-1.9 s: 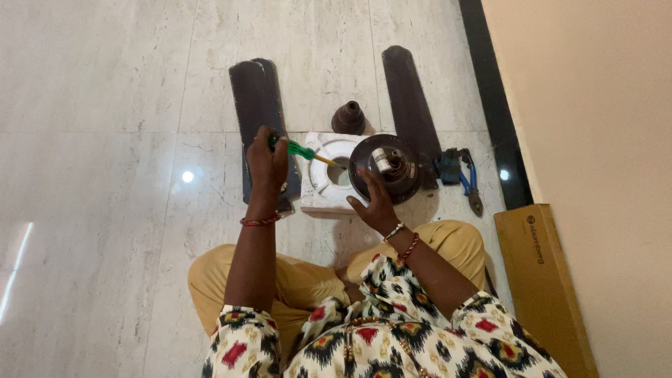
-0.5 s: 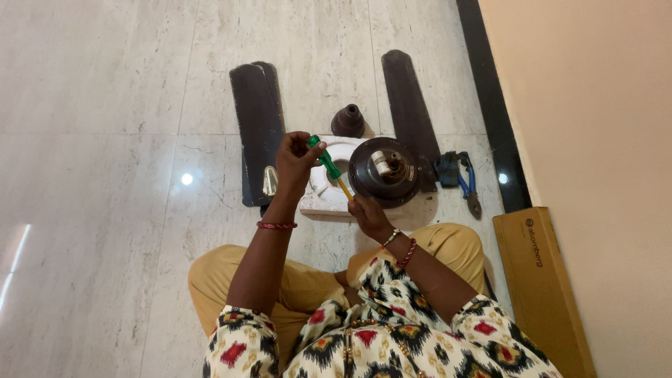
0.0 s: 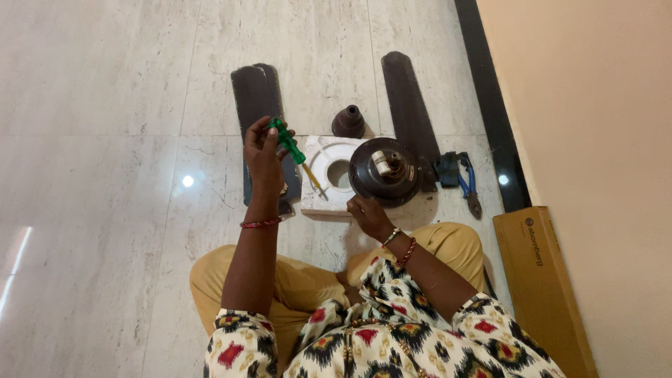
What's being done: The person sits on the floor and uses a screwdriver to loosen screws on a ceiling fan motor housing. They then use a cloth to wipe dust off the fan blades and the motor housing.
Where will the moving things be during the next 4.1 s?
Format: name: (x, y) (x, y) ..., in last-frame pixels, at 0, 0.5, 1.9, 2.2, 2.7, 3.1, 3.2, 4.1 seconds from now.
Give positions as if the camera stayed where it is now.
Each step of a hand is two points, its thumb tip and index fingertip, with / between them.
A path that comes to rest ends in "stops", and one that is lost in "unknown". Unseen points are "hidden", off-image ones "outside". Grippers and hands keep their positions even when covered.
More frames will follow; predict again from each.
green-handled screwdriver: (299, 159) (347, 200) (414, 174) (406, 175) (391, 181) stops
left hand: (274, 129)/(269, 119) (356, 178)/(352, 163) (349, 197)/(342, 188) (357, 215)/(356, 191) (361, 221)/(358, 201) (361, 217)/(357, 204) stops
right hand: (350, 203)/(352, 210) (349, 202)/(351, 195) (414, 164)/(413, 164) (401, 170)/(403, 166) (382, 177)/(389, 170) stops

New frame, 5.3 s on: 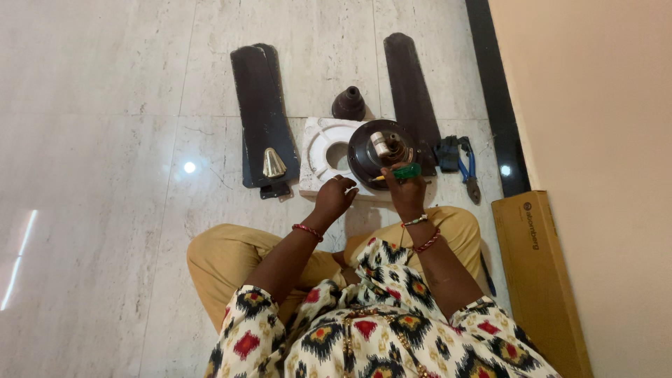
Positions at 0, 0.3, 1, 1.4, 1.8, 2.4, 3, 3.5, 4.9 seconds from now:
left hand: (356, 190)/(353, 185) (366, 188)/(365, 180) (375, 188)/(375, 182) (376, 191)/(372, 187) (375, 196)/(372, 188) (374, 195)/(374, 186) (372, 193)/(372, 185) (370, 193)/(372, 185) (366, 190)/(374, 184)
right hand: (384, 171)/(393, 168) (380, 173)/(392, 169) (387, 167)/(393, 158) (399, 146)/(393, 167) (404, 160)/(401, 178) (385, 167)/(390, 165) (382, 169)/(399, 165) (382, 172)/(397, 166) (383, 178)/(395, 171)

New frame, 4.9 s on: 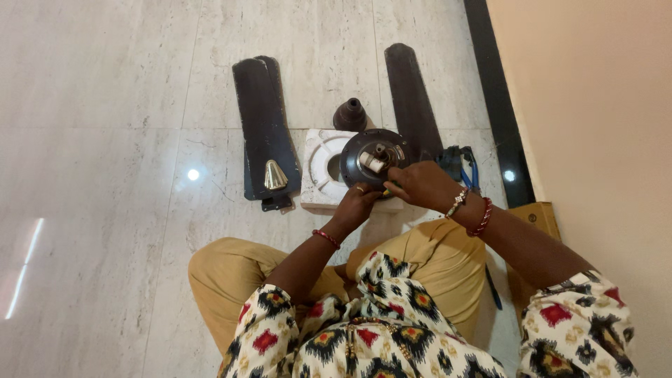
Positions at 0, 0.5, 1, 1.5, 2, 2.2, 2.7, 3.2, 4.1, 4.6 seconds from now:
green-handled screwdriver: (391, 189) (394, 185) (397, 181) (402, 180) (403, 178) (421, 174) (389, 150) (387, 151) (403, 161) (396, 164)
white styrofoam packing block: (342, 169) (342, 169) (342, 169) (342, 169) (342, 169) (342, 169) (345, 167) (341, 166) (339, 171) (317, 146)
left hand: (372, 200)/(380, 194) (370, 200)/(379, 194) (372, 198)/(379, 192) (367, 198)/(369, 189) (350, 180)/(347, 177) (328, 168)/(320, 162) (332, 182)/(305, 164) (346, 183)/(327, 162) (344, 204)/(344, 192) (318, 184)/(318, 176)
right hand: (388, 188)/(399, 181) (388, 195)/(402, 189) (397, 176)/(408, 161) (407, 181)/(409, 173) (405, 180)/(410, 165) (450, 156)/(445, 149) (374, 151)/(384, 144) (373, 148)/(386, 147) (388, 157)/(400, 159) (380, 160)/(391, 160)

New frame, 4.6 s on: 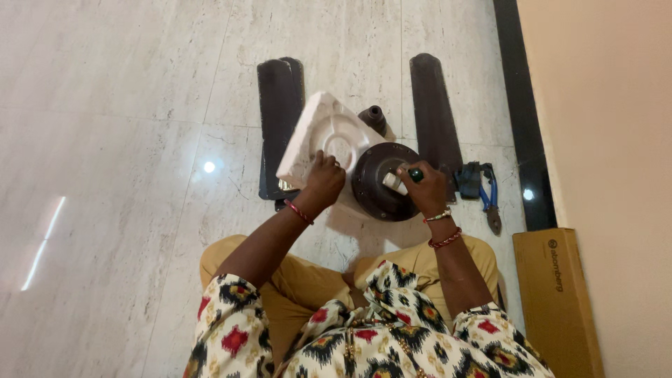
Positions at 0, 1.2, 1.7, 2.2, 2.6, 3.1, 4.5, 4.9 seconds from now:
green-handled screwdriver: (415, 175) (365, 192) (364, 188) (401, 173) (420, 181) (421, 180) (419, 190) (416, 193)
round dark brown fan motor housing: (391, 182) (354, 200) (351, 199) (356, 199) (360, 198) stops
white styrofoam packing block: (337, 150) (124, 163) (177, 230) (190, 294) (197, 297) stops
left hand: (332, 187)/(333, 178) (181, 198)/(147, 180) (204, 241)/(190, 237) (200, 259)/(180, 256) (363, 211)/(350, 182) (372, 203)/(364, 178) (349, 210)/(359, 173) (353, 209)/(359, 166)
right hand: (399, 170)/(410, 171) (352, 191)/(365, 189) (350, 194)/(361, 185) (384, 174)/(397, 177) (419, 159)/(420, 164) (439, 160)/(430, 171) (434, 165)/(426, 181) (425, 170)/(423, 185)

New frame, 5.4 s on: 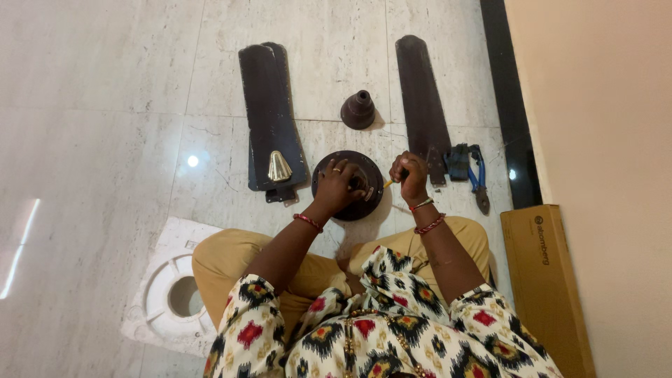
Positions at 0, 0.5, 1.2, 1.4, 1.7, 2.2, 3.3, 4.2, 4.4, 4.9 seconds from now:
left hand: (362, 195)/(355, 168) (361, 171)/(355, 168) (360, 168)/(354, 166) (360, 168)/(354, 167) (360, 169)/(355, 168) (360, 168)/(355, 169) (359, 196)/(323, 157) (366, 189)/(337, 158) stops

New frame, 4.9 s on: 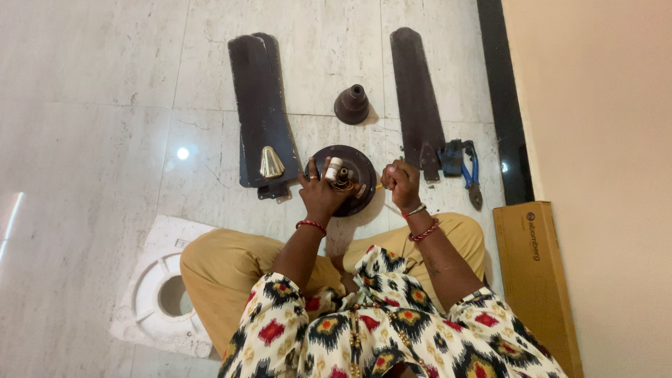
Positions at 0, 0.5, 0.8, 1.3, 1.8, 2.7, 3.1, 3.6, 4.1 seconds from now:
green-handled screwdriver: (390, 184) (388, 183) (388, 181) (386, 186) (399, 182) (395, 180) (394, 181) (362, 214) (407, 189)
left hand: (359, 190)/(329, 158) (359, 190)/(328, 157) (358, 190)/(329, 158) (360, 190)/(337, 160) (358, 185)/(329, 156) (358, 183)/(328, 155) (359, 185)/(328, 156) (365, 189)/(343, 155) (361, 188)/(339, 155)
right hand: (391, 167)/(396, 182) (386, 169)/(392, 182) (387, 166)/(393, 179) (388, 179)/(384, 183) (415, 163)/(406, 177) (394, 168)/(399, 181) (392, 168)/(398, 183) (355, 202)/(360, 208) (415, 174)/(418, 188)

